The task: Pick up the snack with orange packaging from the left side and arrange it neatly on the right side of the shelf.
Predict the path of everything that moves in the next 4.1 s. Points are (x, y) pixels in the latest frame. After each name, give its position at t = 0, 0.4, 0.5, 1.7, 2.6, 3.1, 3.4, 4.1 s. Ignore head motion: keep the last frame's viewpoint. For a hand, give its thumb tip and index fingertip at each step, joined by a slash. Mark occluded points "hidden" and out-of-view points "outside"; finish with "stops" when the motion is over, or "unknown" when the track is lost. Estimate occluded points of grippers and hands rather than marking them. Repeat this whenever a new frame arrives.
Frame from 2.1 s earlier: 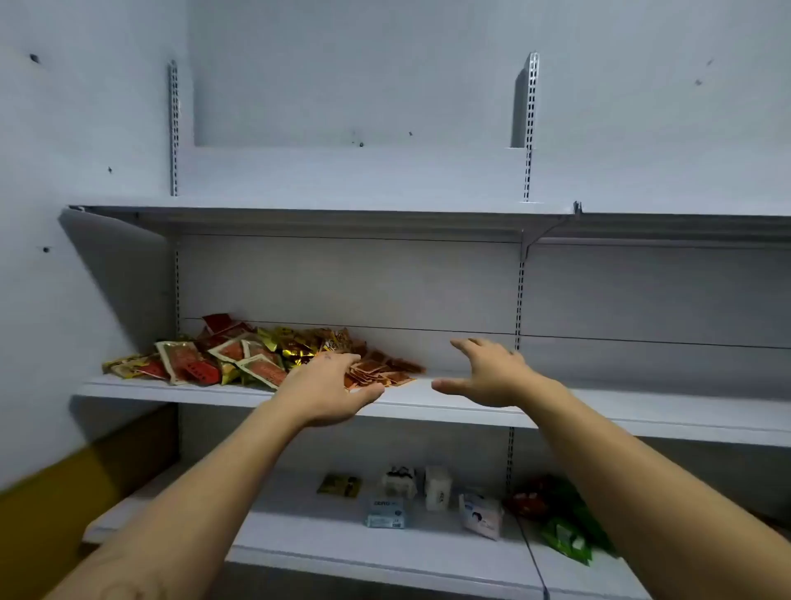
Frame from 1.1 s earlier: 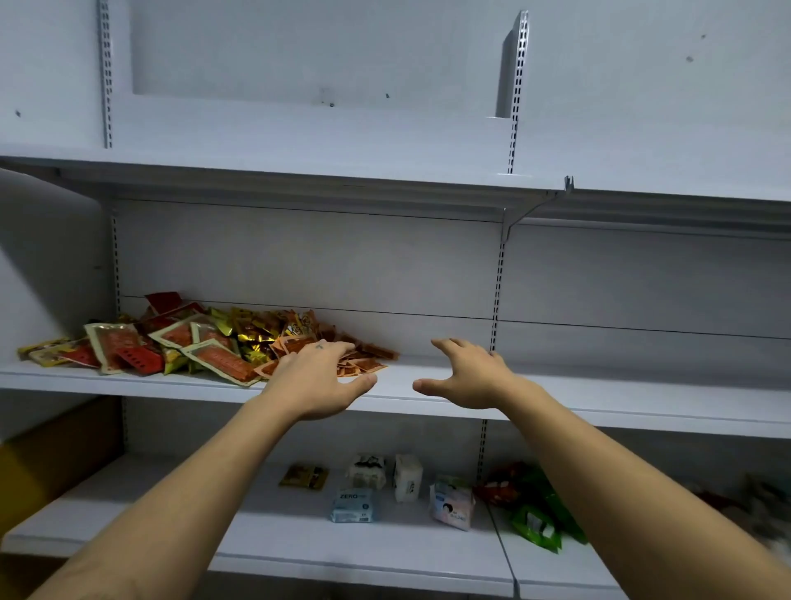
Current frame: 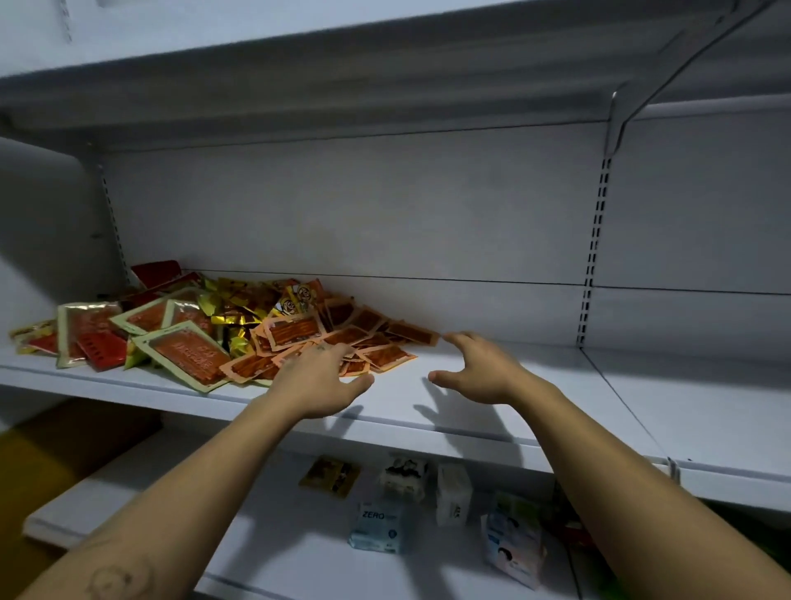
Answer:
stack of orange snack packets: hidden hidden hidden (424, 327) (416, 320) (421, 325) (411, 321) (398, 325)
left hand: (372, 374)/(352, 343) (382, 346)/(367, 324) (391, 349)/(374, 334) (389, 344)/(382, 317) (392, 309)/(392, 302) (385, 342)/(372, 329) (378, 310)/(374, 305) (357, 332)/(337, 323)
right hand: (427, 371)/(443, 330) (399, 353)/(410, 330) (402, 348)/(415, 328) (418, 320)/(419, 320) (410, 315)/(411, 309) (415, 323)/(418, 318) (406, 316)/(404, 315) (393, 322)/(395, 314)

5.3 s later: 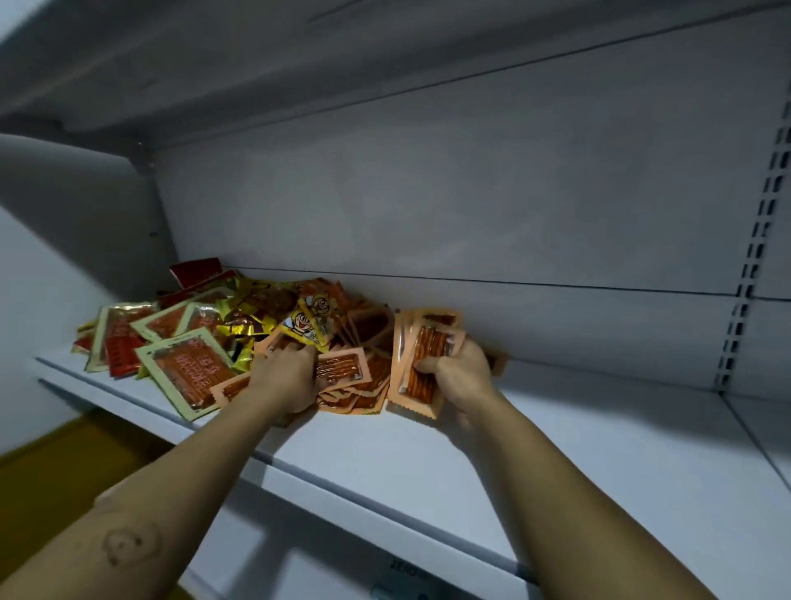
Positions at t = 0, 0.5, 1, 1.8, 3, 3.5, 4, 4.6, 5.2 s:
stack of orange snack packets: (424, 362) (427, 336) (458, 341) (445, 356) (512, 344) (517, 349) (623, 326) hidden hidden
small bunch of orange snack packets: hidden hidden hidden (370, 379) (467, 342) (463, 334) (517, 335) hidden hidden
left hand: (329, 378)/(313, 359) (380, 323)/(392, 326) (394, 389)/(360, 366) (386, 401)/(348, 361) (480, 359)/(468, 336) (471, 336)/(469, 334) (535, 333)/(522, 332) unknown
right hand: (418, 365)/(422, 343) (419, 342)/(425, 321) (451, 336)/(459, 326) (439, 349)/(446, 339) (502, 364)/(495, 328) (497, 356)/(507, 338) (600, 335)/(618, 307) unknown

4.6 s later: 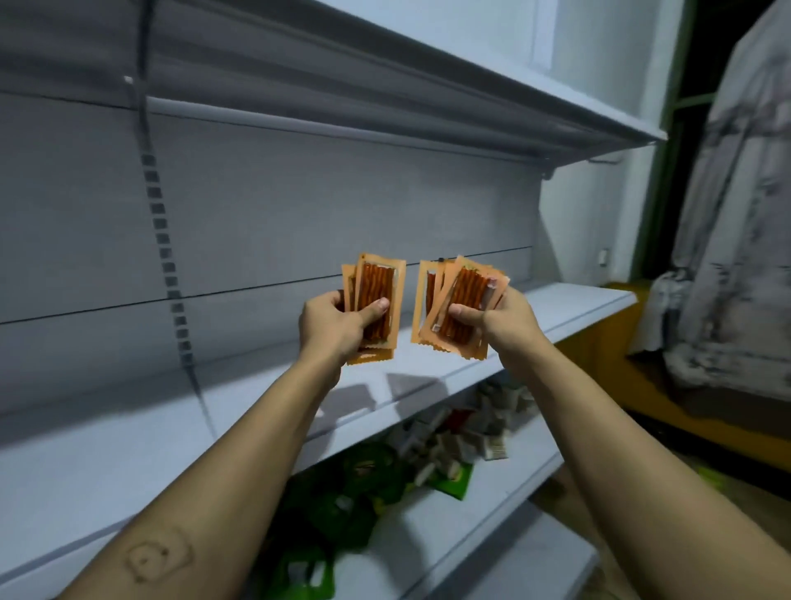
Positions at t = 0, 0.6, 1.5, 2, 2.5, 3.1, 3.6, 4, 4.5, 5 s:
stack of orange snack packets: (460, 307) (693, 317) (563, 248) (517, 268) (501, 277) (496, 283) (499, 281) (501, 282) (486, 279) (488, 287)
small bunch of orange snack packets: (373, 308) (585, 296) (532, 254) (509, 275) hidden hidden hidden hidden hidden hidden
orange snack packet: hidden hidden hidden hidden (512, 270) (508, 287) (517, 288) stops
orange snack packet: hidden hidden hidden hidden hidden hidden hidden (510, 269) (503, 290) (507, 290)
left hand: (385, 299)/(371, 299) (600, 286)/(587, 288) (531, 242)/(536, 246) (515, 258)/(512, 269) (509, 272)/(502, 274) (504, 276)/(494, 281) (504, 270)/(497, 277) (508, 277)/(501, 280) (493, 276)/(485, 276) (495, 283)/(486, 287)
right hand: (449, 310)/(453, 293) (679, 318)/(685, 301) (563, 250)/(559, 240) (516, 265)/(516, 260) (504, 272)/(500, 268) (503, 283)/(497, 269) (508, 271)/(502, 270) (504, 276)/(498, 263) (497, 289)/(493, 290) (509, 283)/(504, 283)

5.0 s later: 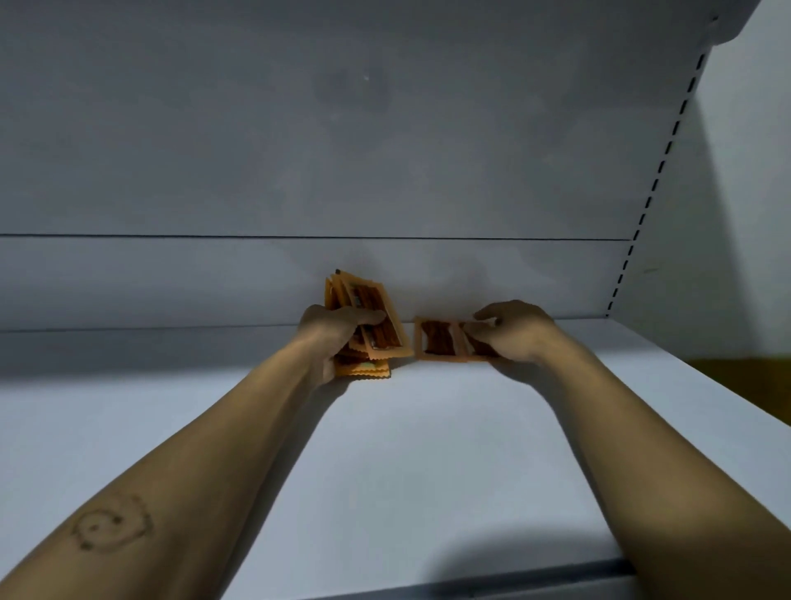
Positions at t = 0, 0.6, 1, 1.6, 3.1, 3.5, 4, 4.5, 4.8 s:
stack of orange snack packets: (367, 324) (374, 329) (384, 318) (329, 330) (269, 350) (265, 349) (253, 343) stops
left hand: (388, 319)/(373, 321) (393, 323)/(379, 326) (405, 305)/(394, 314) (335, 329)/(325, 331) (371, 360)/(371, 343) (370, 327)/(359, 330) (381, 363)/(373, 351) (366, 354)/(373, 340) (409, 368)/(403, 365)
right hand: (463, 323)/(472, 316) (423, 252)/(392, 239) (396, 302)/(412, 254) (389, 345)/(410, 338) (414, 357)/(409, 346) (413, 355)/(408, 344) (409, 347)/(405, 331) (433, 327)/(430, 303) (426, 351)/(437, 345)

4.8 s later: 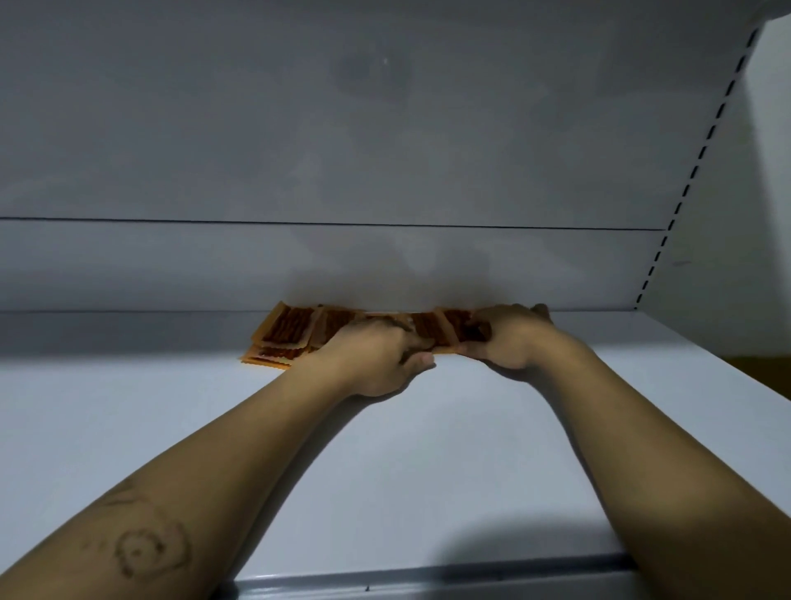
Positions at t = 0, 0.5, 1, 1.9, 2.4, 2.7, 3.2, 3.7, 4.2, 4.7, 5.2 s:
orange snack packet: hidden hidden hidden (379, 323) (379, 323) (379, 323) (379, 332) (384, 331) (386, 330) (350, 330) (381, 332)
left hand: (432, 356)/(425, 353) (423, 352)/(419, 335) (425, 352)/(427, 346) (440, 353)/(451, 331) (441, 354)/(453, 331) (438, 357)/(429, 332) (383, 331)/(377, 316) (395, 347)/(398, 328) (392, 346)/(390, 342) (339, 346)/(345, 324) (344, 346)/(335, 324)
right hand: (449, 340)/(459, 334) (451, 323)/(471, 328) (455, 313)/(468, 335) (516, 330)/(521, 327) (495, 336)/(501, 336) (454, 336)/(461, 338) (439, 333)/(432, 311) (414, 355)/(415, 338) (417, 342)/(408, 337) (377, 342)/(378, 330) (366, 338)/(371, 332)

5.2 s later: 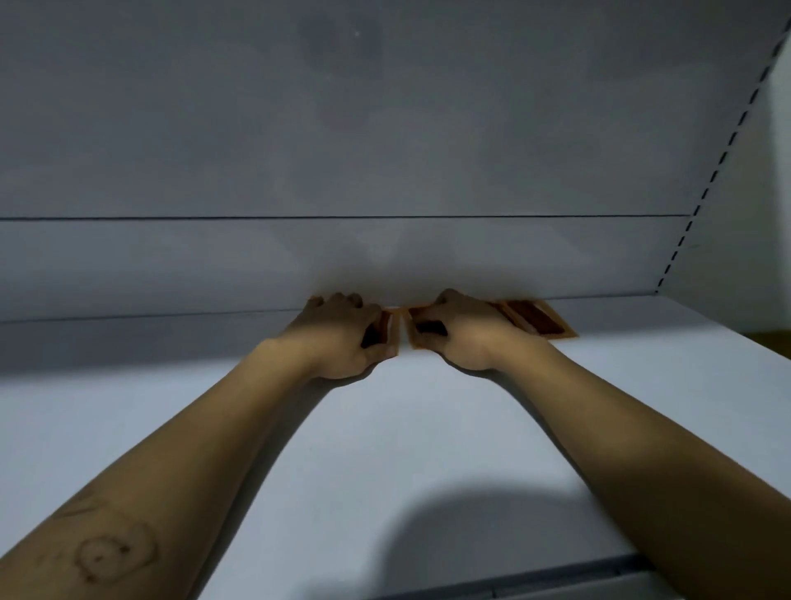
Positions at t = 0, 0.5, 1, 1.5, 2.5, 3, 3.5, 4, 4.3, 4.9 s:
stack of orange snack packets: (314, 325) (314, 325) (314, 325) (314, 325) (314, 325) (363, 337) (310, 352) (321, 352) (326, 356) (357, 342)
orange snack packet: (428, 328) (426, 324) (427, 325) (421, 323) (405, 330) stops
orange snack packet: hidden hidden hidden hidden hidden hidden (347, 357) (354, 386) (387, 399) (429, 389)
left hand: (394, 345)/(377, 321) (389, 341)/(382, 329) (391, 340)/(399, 295) (404, 335)/(424, 319) (397, 336)/(409, 328) (369, 348)/(374, 318) (323, 363)/(321, 344) (333, 360)/(300, 320) (341, 379)/(309, 315) (387, 340)/(346, 296)
right hand: (414, 335)/(413, 328) (420, 318)/(426, 314) (436, 294)/(432, 287) (427, 341)/(430, 335) (480, 324)/(491, 312) (447, 294)/(449, 266) (334, 376)/(352, 367) (340, 405)/(377, 401) (365, 412)/(418, 408) (405, 385)/(436, 356)

